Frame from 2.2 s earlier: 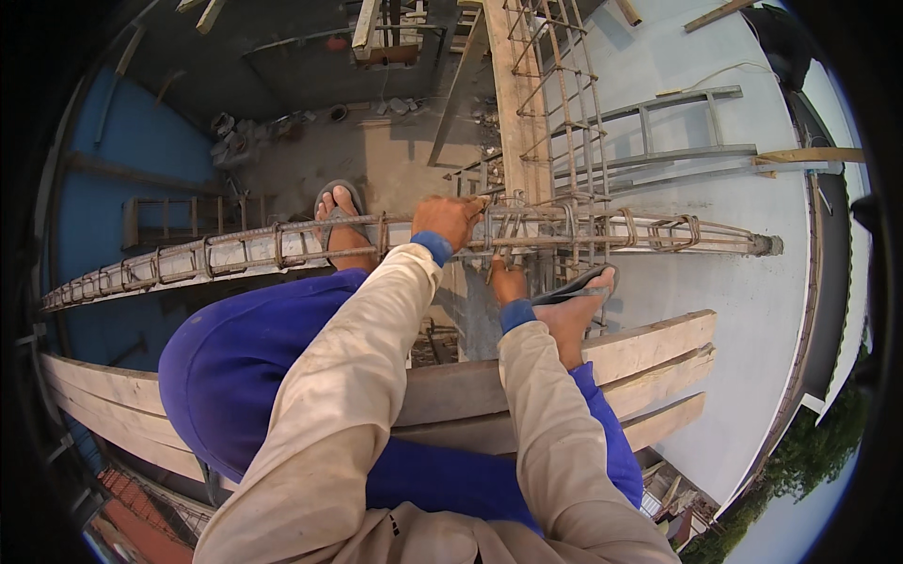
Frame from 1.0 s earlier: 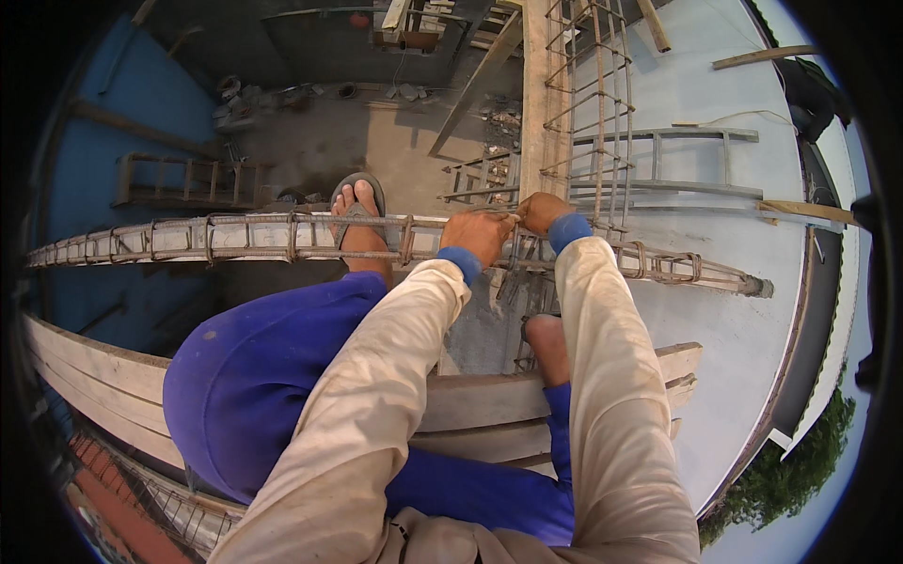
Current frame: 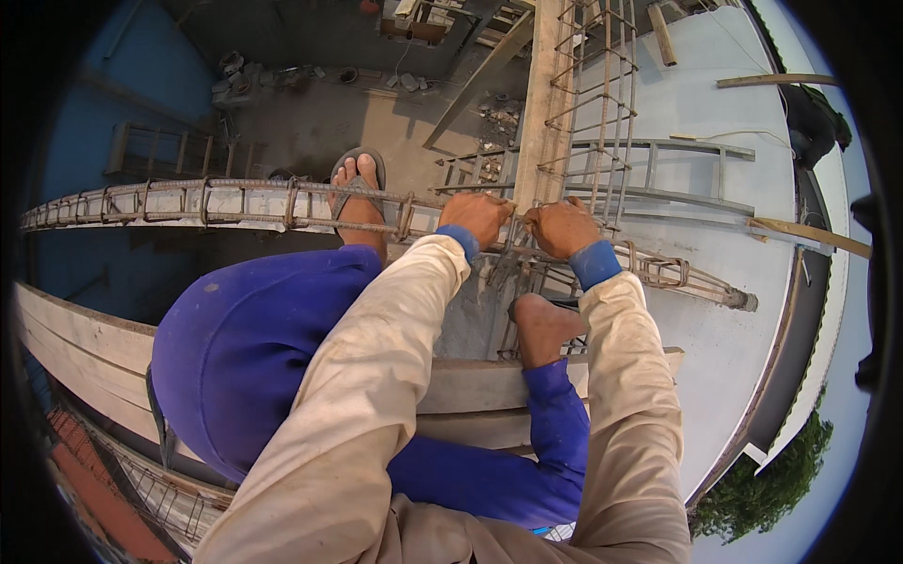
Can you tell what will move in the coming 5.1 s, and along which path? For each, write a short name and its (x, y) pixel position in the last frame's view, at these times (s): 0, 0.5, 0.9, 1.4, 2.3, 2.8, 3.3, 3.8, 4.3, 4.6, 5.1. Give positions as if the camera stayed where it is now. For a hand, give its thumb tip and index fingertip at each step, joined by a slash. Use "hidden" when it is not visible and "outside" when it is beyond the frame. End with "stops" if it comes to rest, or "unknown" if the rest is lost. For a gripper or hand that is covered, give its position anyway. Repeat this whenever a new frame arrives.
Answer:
metal pincers: (498, 271) (498, 271) (500, 266) (502, 261) (581, 211) (536, 183) (519, 184) (553, 194) (568, 237) (560, 276) (551, 259)
thin piece of tie wire: (519, 216) (515, 202) (530, 200) (515, 211) (513, 212) (519, 207) (538, 215) hidden hidden hidden hidden
left hand: (504, 220)/(507, 210) (505, 221)/(505, 215) (505, 224)/(503, 215) (502, 221)/(505, 205) (507, 221)/(502, 217) (530, 226)/(524, 213) (549, 213)/(564, 203) (554, 192)/(572, 197) (557, 204)/(573, 219) (565, 225)/(570, 242) (548, 208)/(567, 221)
right hand: (530, 228)/(529, 224) (512, 190)/(518, 190) (557, 180)/(563, 180) (488, 269)/(522, 263) (620, 246)/(613, 211) (614, 173)/(571, 178) (576, 169)/(559, 173) (604, 211)/(602, 188) (592, 256)/(613, 275) (564, 299)/(569, 313) (580, 266)/(571, 307)

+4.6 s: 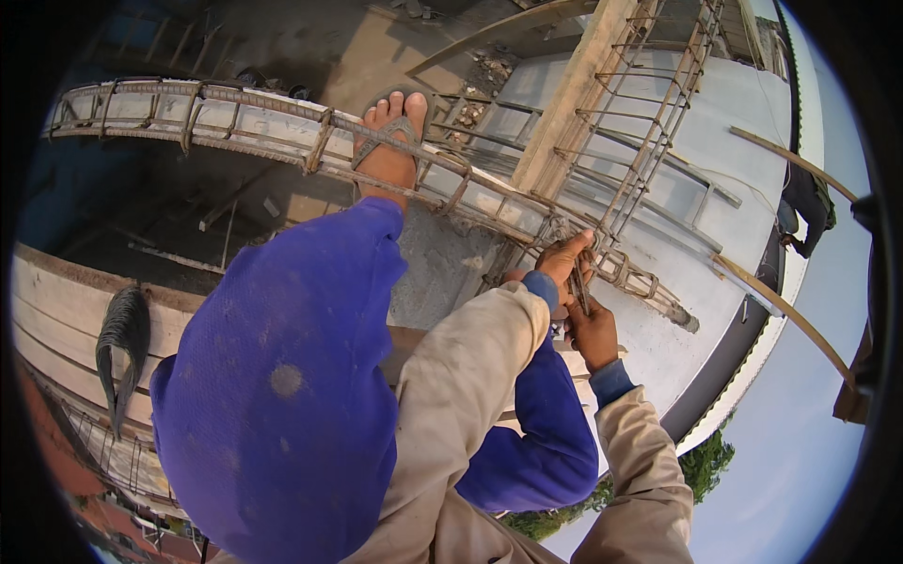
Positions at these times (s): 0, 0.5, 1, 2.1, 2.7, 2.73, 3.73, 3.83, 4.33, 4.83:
metal pincers: (580, 286) (595, 281) (615, 272) (620, 262) (605, 292) (608, 292) (606, 280) (585, 295) (584, 361) (590, 358)
thin piece of tie wire: hidden hidden hidden hidden hidden hidden hidden hidden (618, 334) (627, 268)
left hand: (587, 232)/(585, 248) (579, 213)/(591, 230) (580, 216)/(591, 229) (589, 216)/(596, 227) (592, 220)/(597, 227) (591, 217)/(596, 226) (585, 220)/(591, 227) (578, 224)/(580, 234) (612, 335)/(602, 333) (631, 265)/(630, 263)
right hand: (567, 300)/(566, 313) (601, 283)/(582, 317) (607, 301)/(625, 275) (625, 275)/(641, 268) (610, 283)/(599, 302) (611, 284)/(607, 291) (620, 278)/(606, 286) (598, 295)/(581, 304) (575, 385)/(567, 357) (573, 375)/(579, 363)

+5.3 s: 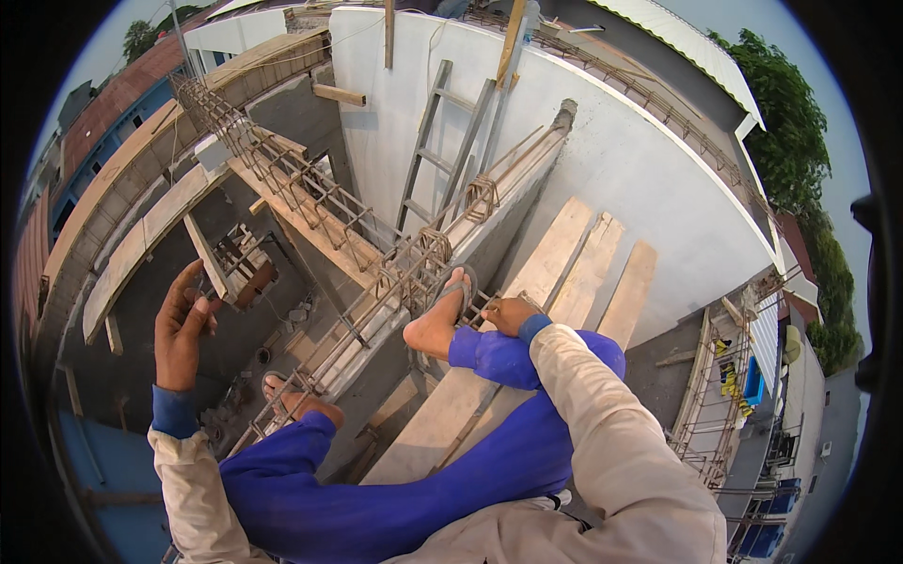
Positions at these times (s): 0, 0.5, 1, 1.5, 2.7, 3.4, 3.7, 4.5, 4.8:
metal pincers: (483, 299) (534, 309) (534, 309) (534, 309) (534, 309) (534, 311) (535, 309) (386, 333) (393, 327)
thin piece of tie wire: (205, 282) (218, 312) (313, 339) (379, 354) (408, 300) (268, 225) (217, 262) (237, 357) (218, 358)
left hand: (206, 298)/(207, 267) (209, 313)/(202, 312) (310, 341)/(304, 340) (364, 342)/(365, 346) (390, 280)/(366, 296) (259, 221)/(271, 225) (220, 265)/(234, 267) (240, 357)/(253, 364) (212, 360)/(225, 366)
right hand: (484, 316)/(494, 311) (444, 363)/(476, 357) (414, 413)/(427, 399) (395, 360)/(396, 359) (431, 322)/(436, 332) (544, 318)/(550, 312) (553, 328)/(557, 321) (390, 347)/(396, 342) (399, 339)/(407, 329)

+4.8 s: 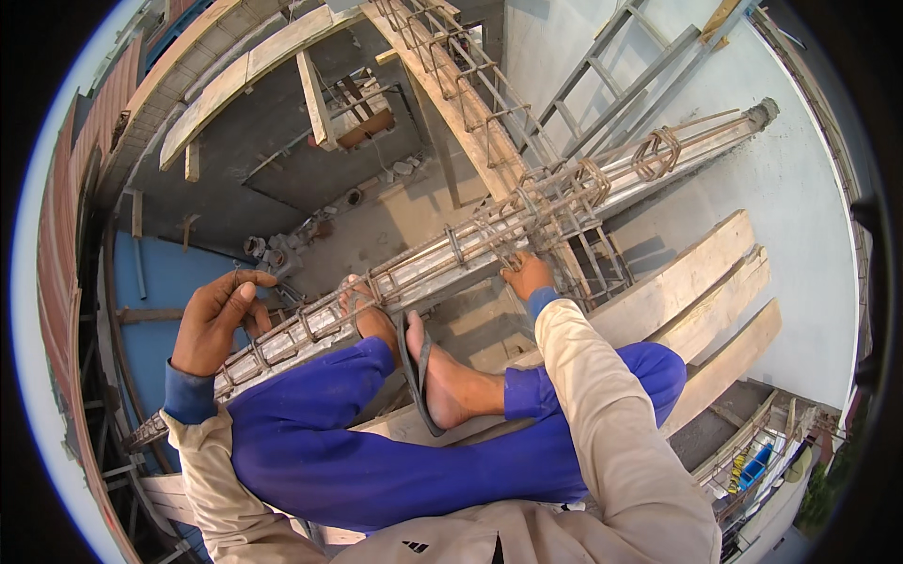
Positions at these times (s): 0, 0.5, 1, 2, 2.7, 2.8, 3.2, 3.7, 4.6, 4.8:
metal pincers: (504, 252) (497, 244) (495, 247) (531, 275) (660, 340) stops
thin piece of tie wire: (261, 275) (235, 274) (241, 268) (275, 272) (565, 309) (542, 287) (523, 250) (526, 210) stops
left hand: (249, 282)/(270, 282) (239, 279)/(261, 280) (236, 275)/(257, 269) (265, 270)/(281, 262) (541, 291)/(541, 289) (533, 262)/(533, 262) (514, 222)/(514, 228) (519, 183)/(514, 194) (523, 185)/(517, 192) (524, 182)/(521, 190)
right hand: (504, 268)/(517, 258) (508, 264)/(522, 254) (504, 261)/(516, 252) (559, 297)/(565, 284) (611, 321)/(598, 311) (563, 311)/(549, 313) (533, 267)/(526, 276) (522, 231)/(513, 238) (535, 230)/(528, 239) (528, 238)/(521, 245)

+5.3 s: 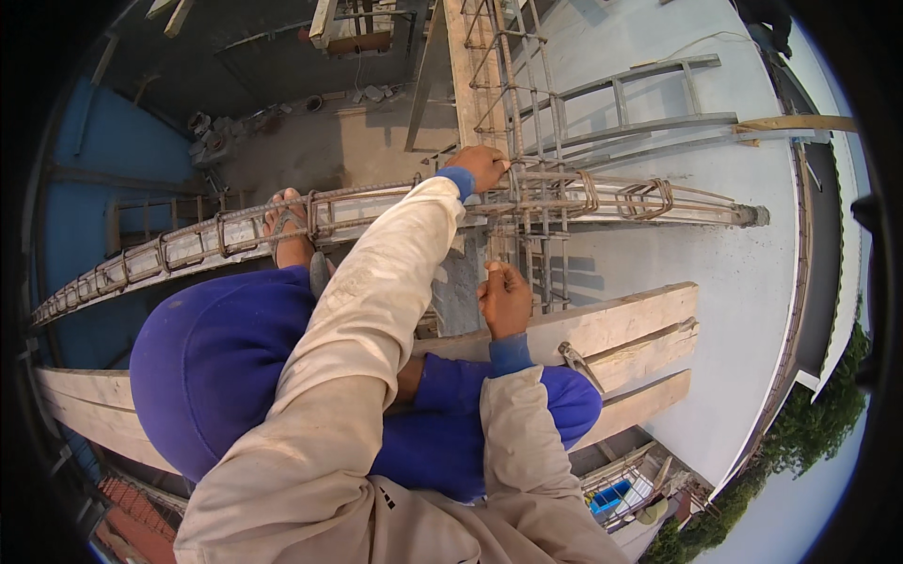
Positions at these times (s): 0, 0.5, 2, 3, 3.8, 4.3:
thin piece of tie wire: (501, 211) (493, 270) (481, 214) (477, 234) stops
left hand: (508, 165)/(503, 164) (478, 260)/(486, 248) (467, 215)/(462, 215) (473, 233)/(478, 238) (477, 233)/(481, 235) (475, 232)/(472, 229)
right hand: (492, 269)/(483, 271) (511, 277)/(508, 278) (496, 225)/(495, 227) (485, 233)/(484, 230) stops

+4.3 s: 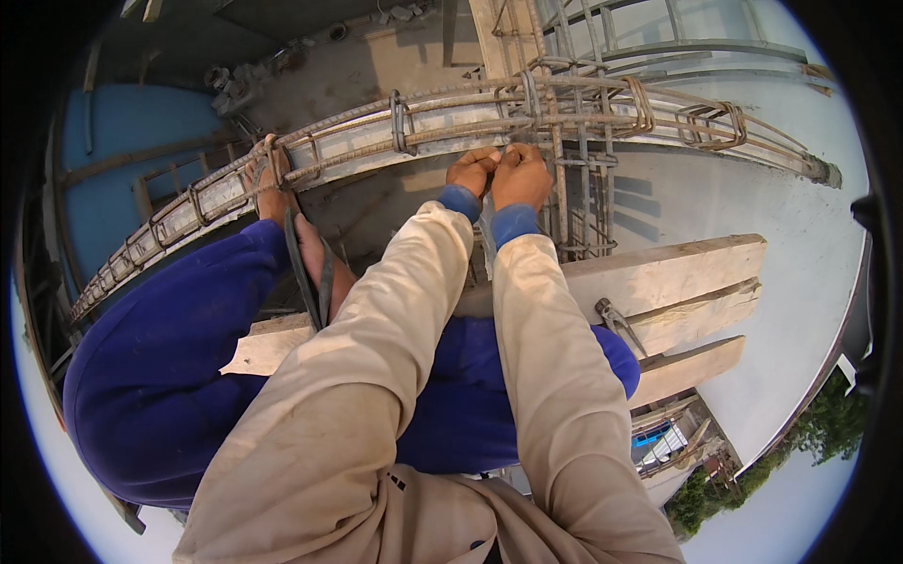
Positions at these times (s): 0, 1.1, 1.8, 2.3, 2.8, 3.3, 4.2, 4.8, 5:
metal pincers: (618, 324) (618, 324) (622, 313) (473, 176) (504, 153) (520, 182) (521, 195) (484, 221) (489, 217)
thin piece of tie wire: (501, 149) (500, 140) (497, 159) (509, 103) (504, 105) (506, 143) (506, 133) (506, 140) (508, 140)
left hand: (498, 153)/(496, 149) (506, 109)/(491, 68) (480, 173)/(492, 154) (529, 113)/(510, 52) (522, 106)/(510, 47) (497, 149)/(483, 158) (498, 138)/(489, 151) (500, 144)/(485, 142) (503, 146)/(487, 144)
right hand: (511, 151)/(513, 150) (506, 172)/(497, 180) (632, 333)/(642, 317) (478, 207)/(489, 202) (496, 194)/(496, 190) (516, 215)/(516, 204) (521, 214)/(524, 207) (480, 225)/(488, 209) (488, 220)/(505, 200)

